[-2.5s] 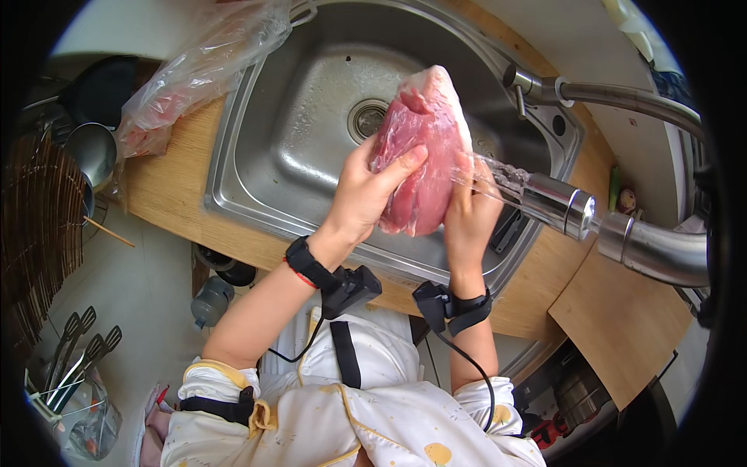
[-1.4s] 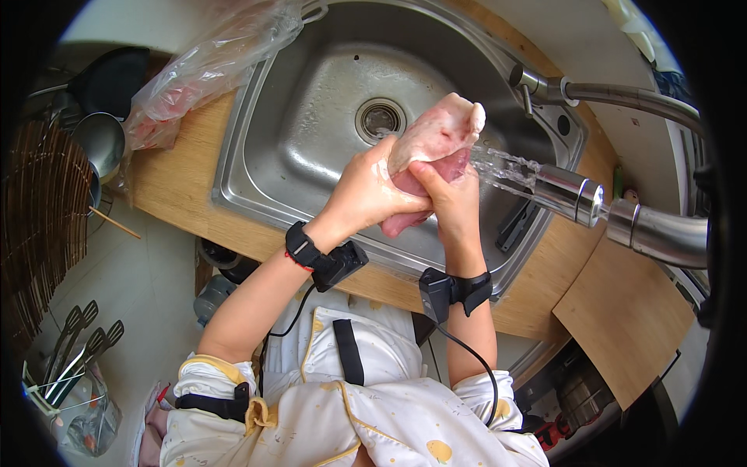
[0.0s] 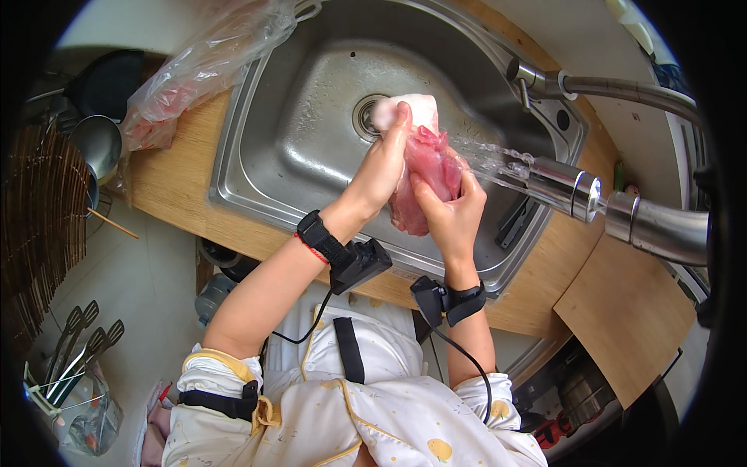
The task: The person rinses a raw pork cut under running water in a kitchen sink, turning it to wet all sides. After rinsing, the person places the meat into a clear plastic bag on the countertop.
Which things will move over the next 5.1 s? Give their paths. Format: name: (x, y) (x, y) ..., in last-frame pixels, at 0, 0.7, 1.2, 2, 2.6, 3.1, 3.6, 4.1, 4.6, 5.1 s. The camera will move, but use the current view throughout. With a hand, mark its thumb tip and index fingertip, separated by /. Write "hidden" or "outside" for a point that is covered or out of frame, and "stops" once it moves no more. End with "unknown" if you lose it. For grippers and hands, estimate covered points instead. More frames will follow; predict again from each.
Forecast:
raw pork cut: (420, 163) (426, 166) (422, 153) (432, 142) (436, 156) (422, 146) (435, 137) (434, 146) (421, 148) (405, 145)
left hand: (399, 101)/(437, 128) (434, 185)/(425, 173) (402, 139)/(414, 149) (433, 166)/(424, 143) (379, 116)/(416, 138) (411, 124)/(428, 126) (403, 118)/(420, 136) (432, 139)/(432, 127) (409, 130)/(424, 134) (395, 131)/(419, 141)
right hand: (416, 179)/(431, 151) (452, 150)/(447, 142) (431, 144)/(429, 132) (454, 142)/(457, 123) (465, 150)/(444, 137) (455, 163)/(416, 153) (464, 166)/(465, 148) (453, 160)/(459, 158) (428, 170)/(455, 162) (420, 178)/(443, 153)

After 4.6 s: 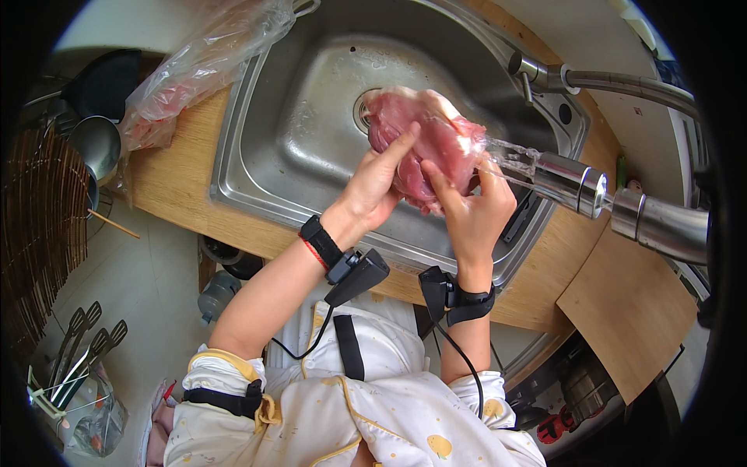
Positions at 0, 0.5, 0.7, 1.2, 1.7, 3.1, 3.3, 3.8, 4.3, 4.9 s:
raw pork cut: (423, 142) (407, 140) (418, 145) (433, 125) (424, 126) (420, 130) (406, 127) (393, 115) (394, 119) (439, 138)
left hand: (411, 125)/(426, 129) (396, 126)/(421, 135) (413, 141)/(429, 149) (428, 118)/(442, 127) (419, 126)/(436, 128) (421, 133)/(430, 135) (407, 127)/(414, 128) (388, 110)/(398, 112) (402, 123)/(403, 116) (425, 99)/(429, 99)
right hand: (431, 165)/(457, 157) (422, 172)/(445, 147) (425, 154)/(454, 144) (430, 143)/(466, 120) (439, 132)/(460, 123) (450, 138)/(454, 136) (443, 137)/(443, 125) (449, 114)/(443, 110) (452, 126)/(452, 121) (447, 183)/(457, 161)

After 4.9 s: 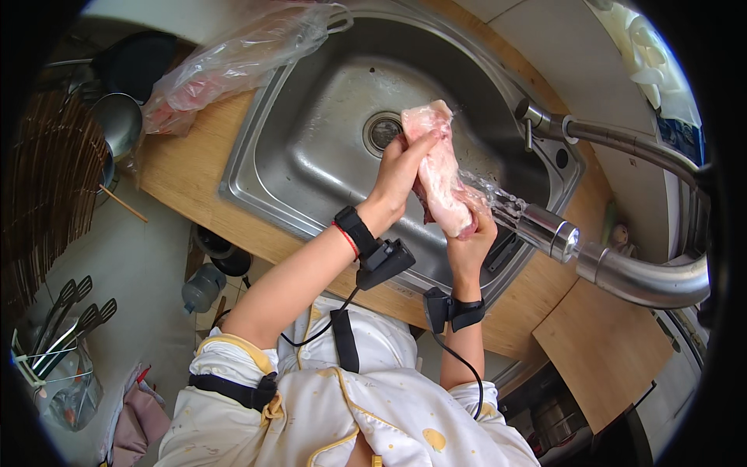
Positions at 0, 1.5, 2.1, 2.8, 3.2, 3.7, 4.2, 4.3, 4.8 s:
raw pork cut: (441, 170) (410, 152) (426, 157) (426, 166) (437, 160) (444, 168) (423, 158) (425, 169) (434, 175)
left hand: (435, 133)/(438, 133) (426, 160)/(429, 155) (428, 146)/(426, 139) (398, 119)/(420, 123) (450, 156)/(463, 165) (446, 183)/(447, 151) (427, 138)/(441, 150) (433, 146)/(443, 156) (431, 150)/(445, 154)
right hand: (443, 211)/(455, 193) (419, 195)/(421, 151) (412, 190)/(431, 164) (433, 211)/(455, 178) (448, 199)/(453, 177) (482, 172)/(466, 157) (438, 173)/(442, 147) (467, 169)/(444, 133) (458, 147)/(455, 146)

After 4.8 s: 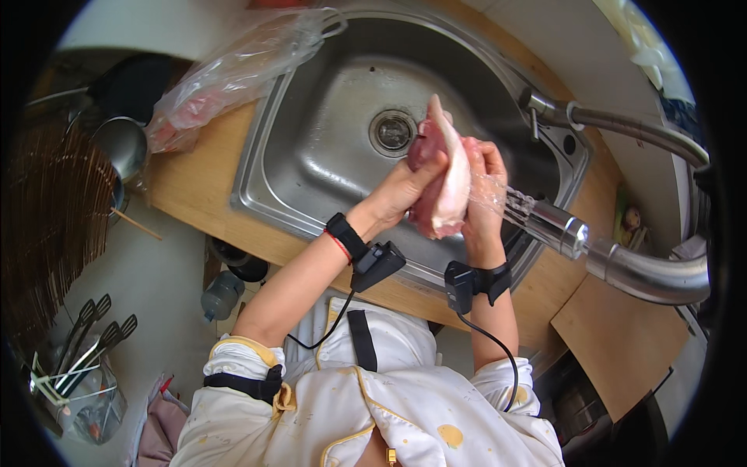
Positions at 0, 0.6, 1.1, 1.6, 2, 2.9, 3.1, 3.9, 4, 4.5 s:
left hand: (437, 148)/(452, 150) (428, 139)/(455, 150) (430, 141)/(444, 144) (427, 140)/(431, 142) (435, 125)/(453, 128) (416, 124)/(439, 133) (409, 120)/(441, 131) (408, 124)/(447, 139) (409, 124)/(447, 137) (439, 142)/(440, 139)
right hand: (464, 142)/(461, 141) (470, 147)/(457, 135) (470, 174)/(430, 163) (445, 197)/(455, 168) (454, 198)/(485, 163) (477, 163)/(464, 158) (485, 162)/(465, 161) (472, 163)/(451, 162) (475, 163)/(454, 161) (434, 177)/(463, 148)

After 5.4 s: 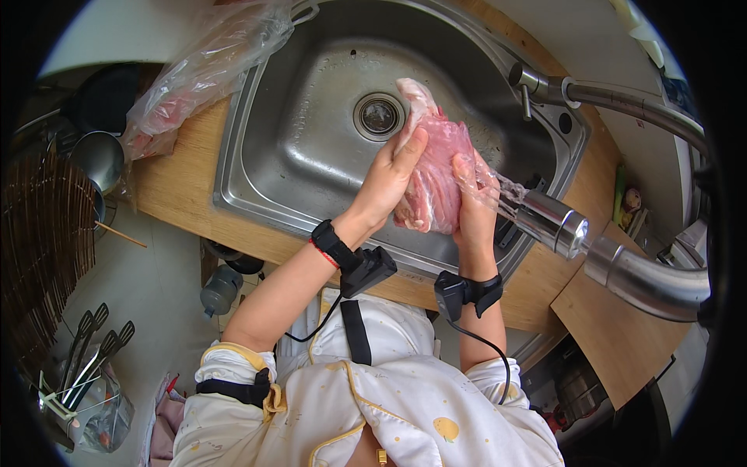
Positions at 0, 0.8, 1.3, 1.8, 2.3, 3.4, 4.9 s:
raw pork cut: (430, 161) (437, 152) (418, 156) (424, 164) (419, 153) (415, 182) (365, 208)
left hand: (424, 131)/(433, 128) (409, 153)/(402, 135) (420, 170)/(418, 143) (413, 159)/(407, 147) (417, 137)/(426, 130) (436, 262)/(419, 178) (225, 341)/(180, 224)
right hand: (455, 156)/(452, 135) (441, 165)/(430, 136) (443, 155)/(436, 136) (453, 149)/(431, 145) (452, 167)/(455, 155) (539, 120)/(549, 104) (412, 221)/(381, 136)

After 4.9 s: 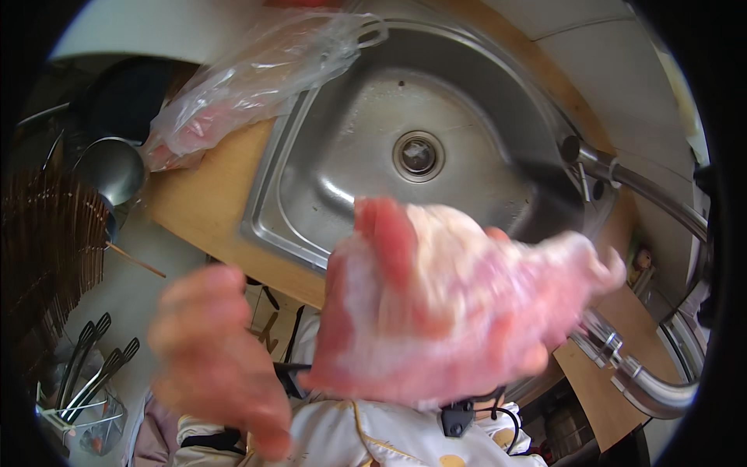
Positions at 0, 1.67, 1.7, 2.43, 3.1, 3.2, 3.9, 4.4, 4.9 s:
raw pork cut: (444, 304) (441, 196) (449, 196) (468, 208) (469, 209) (468, 208) (426, 220) (409, 228) (394, 221)
metal faucet lever: (584, 183) (584, 183) (584, 181) (567, 165) (565, 161) (565, 161) (572, 175) stops
left hand: (317, 446)/(265, 341) (417, 164)/(423, 149) (431, 164)/(432, 149) (459, 181)/(455, 161) (460, 189)/(456, 162) (457, 189)/(452, 161) (425, 243)/(414, 200) (411, 258)/(395, 209) (394, 256)/(371, 193)
right hand: (493, 332)/(460, 220) (591, 190)/(576, 191) (586, 175)/(568, 183) (566, 150)/(550, 155) (564, 152)/(547, 156) (565, 152)/(547, 156) (480, 216)/(485, 191) (481, 205)/(473, 187) (460, 201)/(446, 193)

